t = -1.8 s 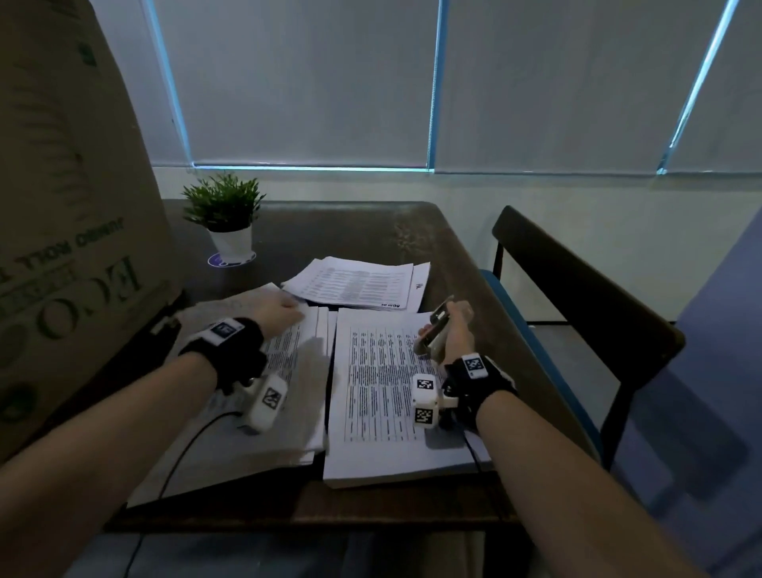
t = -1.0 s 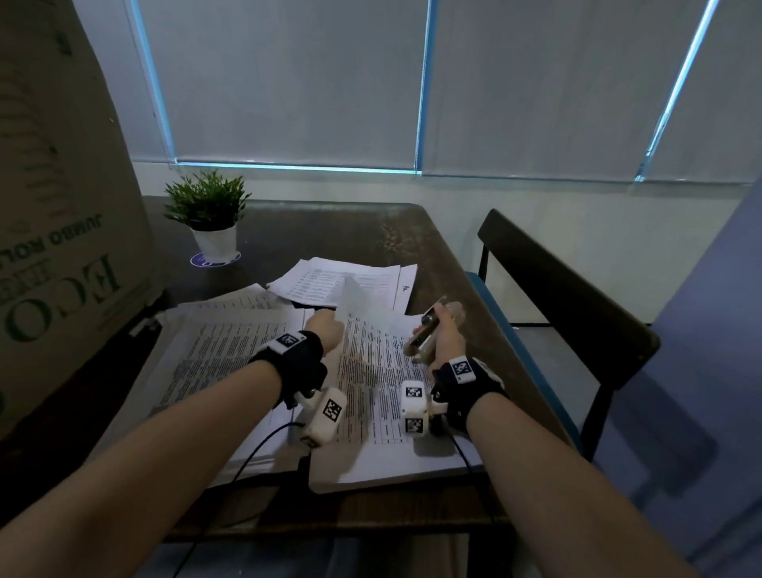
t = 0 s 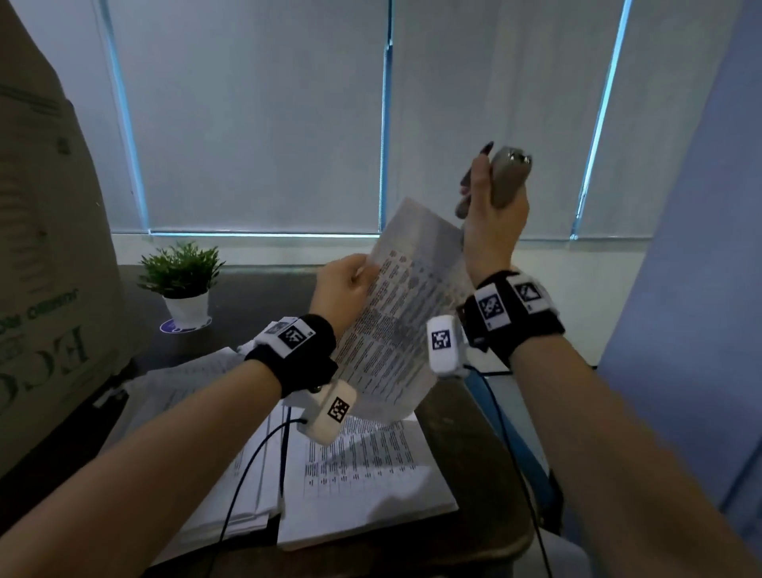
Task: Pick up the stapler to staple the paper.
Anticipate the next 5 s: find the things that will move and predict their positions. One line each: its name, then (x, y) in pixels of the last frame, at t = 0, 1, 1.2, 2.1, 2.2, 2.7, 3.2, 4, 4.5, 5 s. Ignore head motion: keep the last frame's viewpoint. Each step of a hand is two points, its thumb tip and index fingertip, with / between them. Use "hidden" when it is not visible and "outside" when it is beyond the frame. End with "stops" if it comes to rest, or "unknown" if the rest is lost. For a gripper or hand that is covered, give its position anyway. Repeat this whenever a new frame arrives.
grey stapler: (498, 181) (479, 159) (481, 177) (383, 380) (382, 381) (384, 383) (384, 382) (405, 342) (425, 315) (480, 165)
printed paper set: (395, 312) (423, 327) (385, 338) (206, 446) stops
printed paper set: (361, 459) (361, 459) (361, 459) (361, 459) (361, 459) (361, 459) (343, 427) (344, 362) (367, 316) (441, 338)
left hand: (373, 263)/(375, 277) (411, 263)/(415, 277) (342, 248)/(348, 257) (293, 391)/(292, 388) (313, 396)/(302, 397) (322, 402)/(304, 396) (322, 407)/(309, 406) (300, 325)/(305, 323) (310, 281)/(318, 288) (404, 258)/(407, 273)
right hand: (477, 157)/(473, 175) (462, 135)/(453, 175) (476, 149)/(461, 170) (376, 352)/(379, 381) (380, 359)/(379, 380) (382, 362)/(376, 381) (383, 362)/(376, 381) (391, 320)/(389, 339) (402, 313)/(422, 313) (463, 140)/(455, 168)

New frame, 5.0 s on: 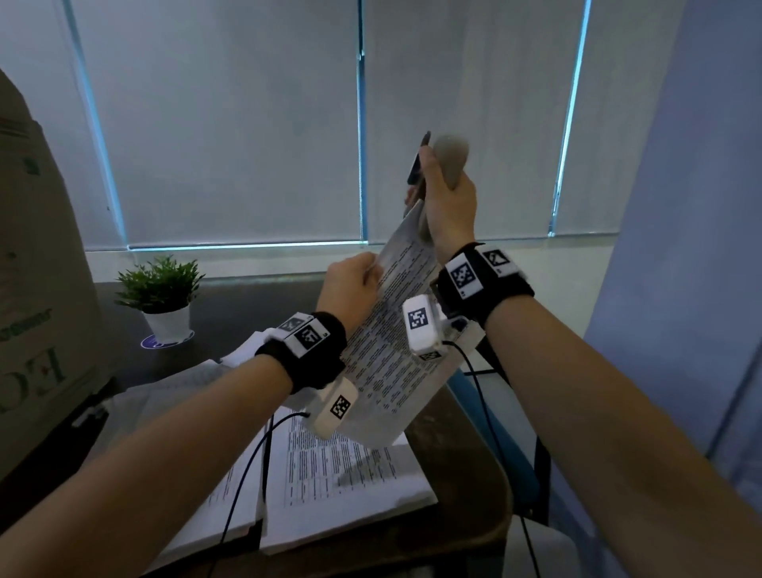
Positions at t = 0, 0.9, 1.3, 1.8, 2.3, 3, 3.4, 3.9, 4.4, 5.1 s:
grey stapler: (438, 170) (427, 225) (345, 350) (351, 384) (354, 383) (350, 382) (350, 387) (355, 387) (377, 288) (439, 165)
printed paper set: (393, 334) (333, 366) (170, 438) (160, 445) stops
printed paper set: (342, 471) (342, 471) (342, 471) (342, 471) (291, 423) (299, 422) (305, 429) (312, 429) (295, 297) (360, 323)
left hand: (373, 262)/(377, 277) (285, 299)/(289, 302) (135, 388)/(134, 396) (294, 398)/(283, 402) (290, 417)/(280, 382) (291, 396)/(297, 394) (295, 401)/(281, 365) (296, 386)/(294, 375) (254, 278)/(258, 275) (359, 254)/(364, 263)
right hand: (420, 148)/(415, 175) (421, 203)/(410, 222) (340, 321)/(334, 348) (353, 358)/(342, 377) (358, 359)/(346, 376) (351, 358)/(342, 376) (351, 363)/(342, 382) (355, 360)/(346, 380) (364, 272)/(362, 286) (419, 146)/(414, 171)

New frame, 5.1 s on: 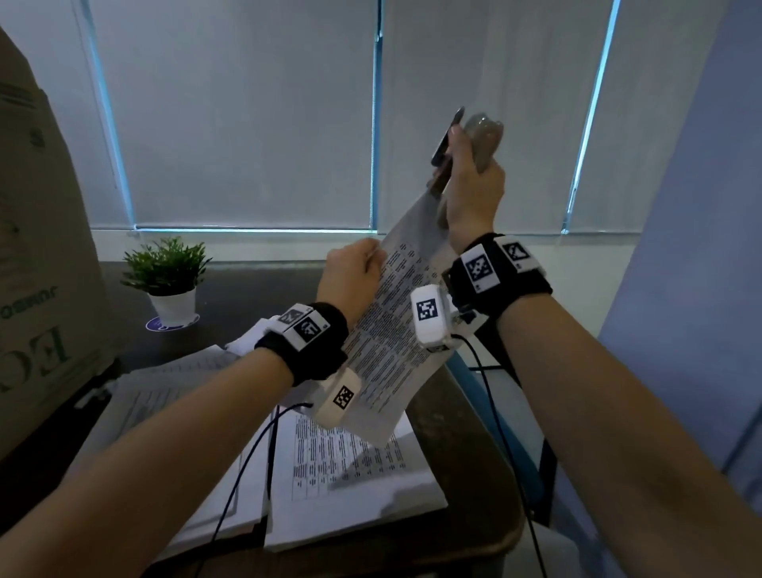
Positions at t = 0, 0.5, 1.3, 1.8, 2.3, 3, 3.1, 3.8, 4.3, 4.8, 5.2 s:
grey stapler: (468, 151) (476, 154) (350, 363) (361, 380) (362, 381) (388, 334) (392, 301) (478, 172) (478, 169) (448, 168) (413, 198)
printed paper set: (387, 322) (415, 340) (189, 427) (184, 442) stops
printed paper set: (351, 467) (351, 467) (351, 467) (351, 467) (323, 435) (323, 369) (321, 335) (377, 316) (412, 343) (394, 358) (329, 357)
left hand: (377, 245)/(382, 254) (407, 250)/(410, 255) (147, 365)/(143, 369) (309, 384)/(288, 380) (318, 404)/(293, 379) (278, 318)/(284, 322) (274, 279)/(280, 282) (356, 250)/(368, 249) (402, 257)/(413, 256) (411, 236)/(408, 231) (319, 283)/(323, 265)
right hand: (449, 130)/(440, 157) (464, 133)/(454, 172) (350, 349)/(350, 356) (364, 359)/(354, 373) (362, 362)/(356, 370) (376, 311)/(381, 330) (384, 287)/(382, 297) (461, 152)/(465, 162) (465, 154)/(455, 181) (431, 156)/(423, 182) (403, 177)/(396, 196)

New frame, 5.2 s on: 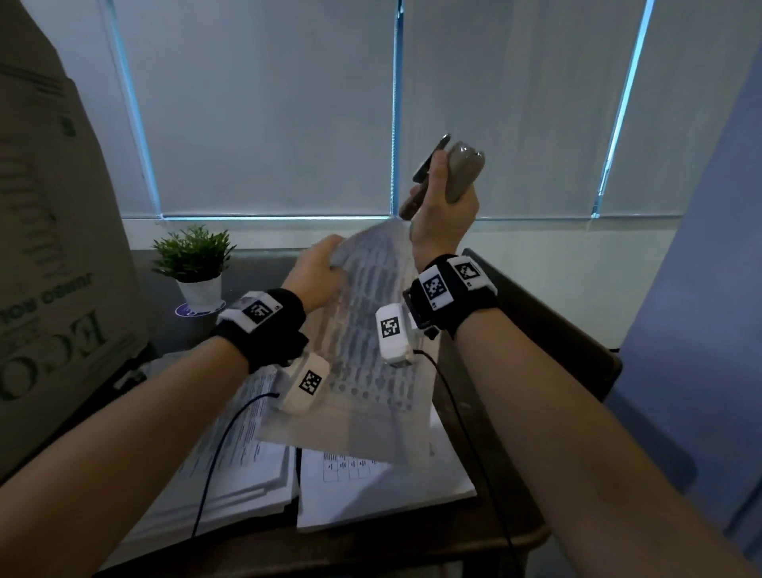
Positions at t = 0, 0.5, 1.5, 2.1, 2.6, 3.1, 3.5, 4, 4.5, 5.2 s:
grey stapler: (444, 178) (378, 343) (393, 366) (389, 362) (430, 277) (525, 141) (500, 141) (470, 149) (433, 222) (380, 363)
printed paper set: (363, 343) (224, 415) (223, 429) (223, 429) (223, 429) (223, 429) (223, 429) (223, 429) (223, 429) hidden
printed paper set: (379, 474) (379, 474) (343, 419) (346, 415) (372, 300) (419, 329) (446, 346) (424, 355) (317, 355) (216, 426)
left hand: (346, 268)/(350, 249) (193, 355)/(191, 337) (329, 402)/(312, 361) (319, 373)/(329, 368) (317, 272)/(324, 269) (394, 237)/(394, 261) (429, 244)/(436, 256) (437, 228)/(433, 219) (270, 318)/(272, 312) (310, 365)/(305, 365)
right hand: (434, 156)/(426, 176) (378, 327)/(372, 336) (391, 352)/(386, 355) (387, 341)/(385, 352) (421, 264)/(416, 271) (510, 121)/(515, 126) (484, 125)/(478, 154) (456, 135)/(446, 167) (426, 209)/(422, 216) (379, 349)/(374, 352)

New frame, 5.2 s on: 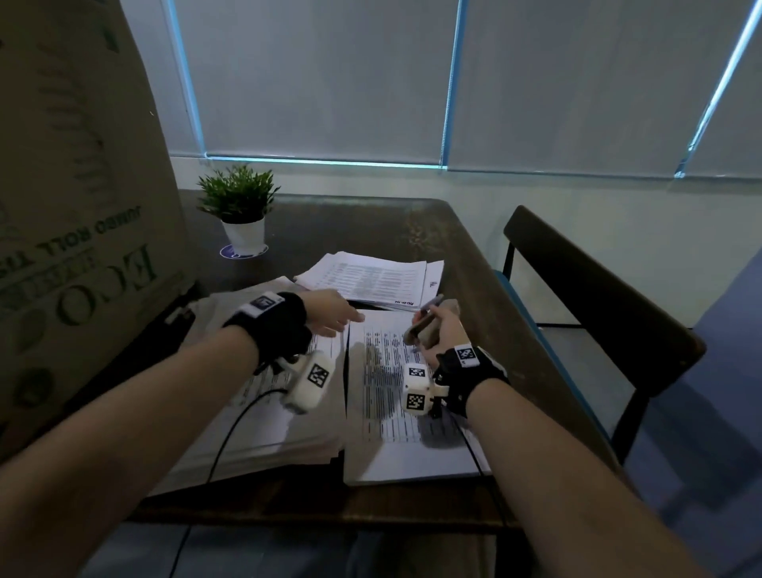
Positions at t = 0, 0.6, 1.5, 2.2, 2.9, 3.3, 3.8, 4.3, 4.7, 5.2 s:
grey stapler: (429, 322) (438, 322) (561, 91) (611, 57) (483, 197) (430, 296) (441, 314) (441, 314) (507, 203) (558, 115)
printed paper set: (405, 391) (402, 391) (484, 324) (558, 333) (367, 322) (272, 367) (261, 362) stops
printed paper set: hidden hidden (444, 454) (444, 454) (444, 454) (444, 454) (444, 454) (405, 379) (450, 346) (569, 357)
left hand: (357, 318)/(352, 318) (378, 324)/(364, 310) (476, 213)/(484, 188) (529, 194)/(539, 162) (326, 267)/(323, 264) (258, 293)/(247, 277) (377, 346)/(352, 330) (363, 325)/(365, 328) (408, 271)/(412, 269) (488, 229)/(500, 189)
right hand: (428, 307)/(424, 310) (437, 303)/(429, 313) (540, 82)/(525, 104) (590, 50)/(563, 98) (481, 177)/(463, 199) (433, 269)/(421, 294) (450, 295)/(432, 309) (443, 295)/(430, 310) (491, 194)/(487, 201) (537, 111)/(526, 138)

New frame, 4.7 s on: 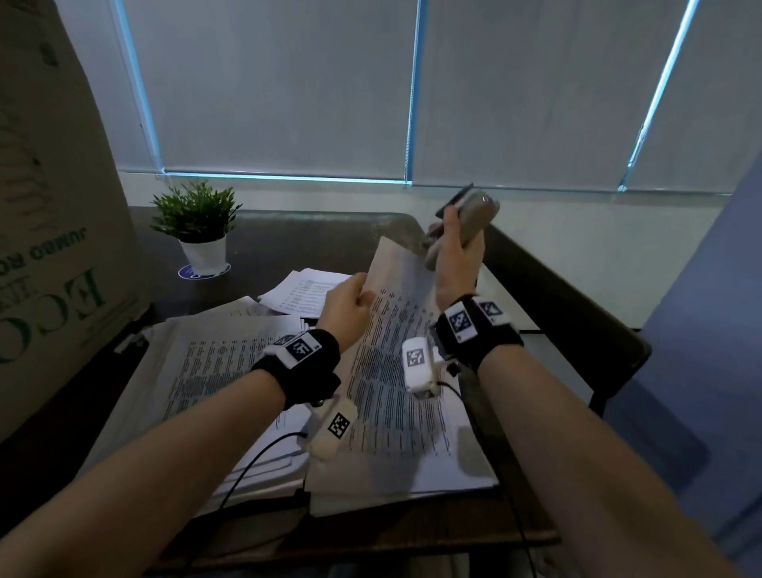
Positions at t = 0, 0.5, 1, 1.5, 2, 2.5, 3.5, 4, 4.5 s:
grey stapler: (462, 222) (502, 142) (518, 133) (422, 248) (401, 330) (407, 333) (409, 333) (447, 229) (477, 164)
printed paper set: (396, 375) (504, 385) (522, 402) (313, 373) (219, 407) stops
printed paper set: hidden (371, 481) (371, 481) (371, 481) (371, 481) (371, 481) (375, 410) (400, 391) (453, 398)
left hand: (370, 290)/(375, 287) (444, 248)/(453, 210) (457, 247)/(476, 193) (249, 293)/(252, 281) (333, 350)/(332, 340) (347, 370)/(329, 358) (339, 346)/(328, 315) (370, 296)/(371, 308) (429, 267)/(437, 223)
right hand: (446, 214)/(444, 220) (482, 138)/(474, 163) (498, 120)/(488, 164) (416, 225)/(409, 249) (403, 305)/(388, 331) (409, 313)/(395, 332) (412, 313)/(396, 332) (430, 221)/(433, 223) (458, 158)/(451, 187)

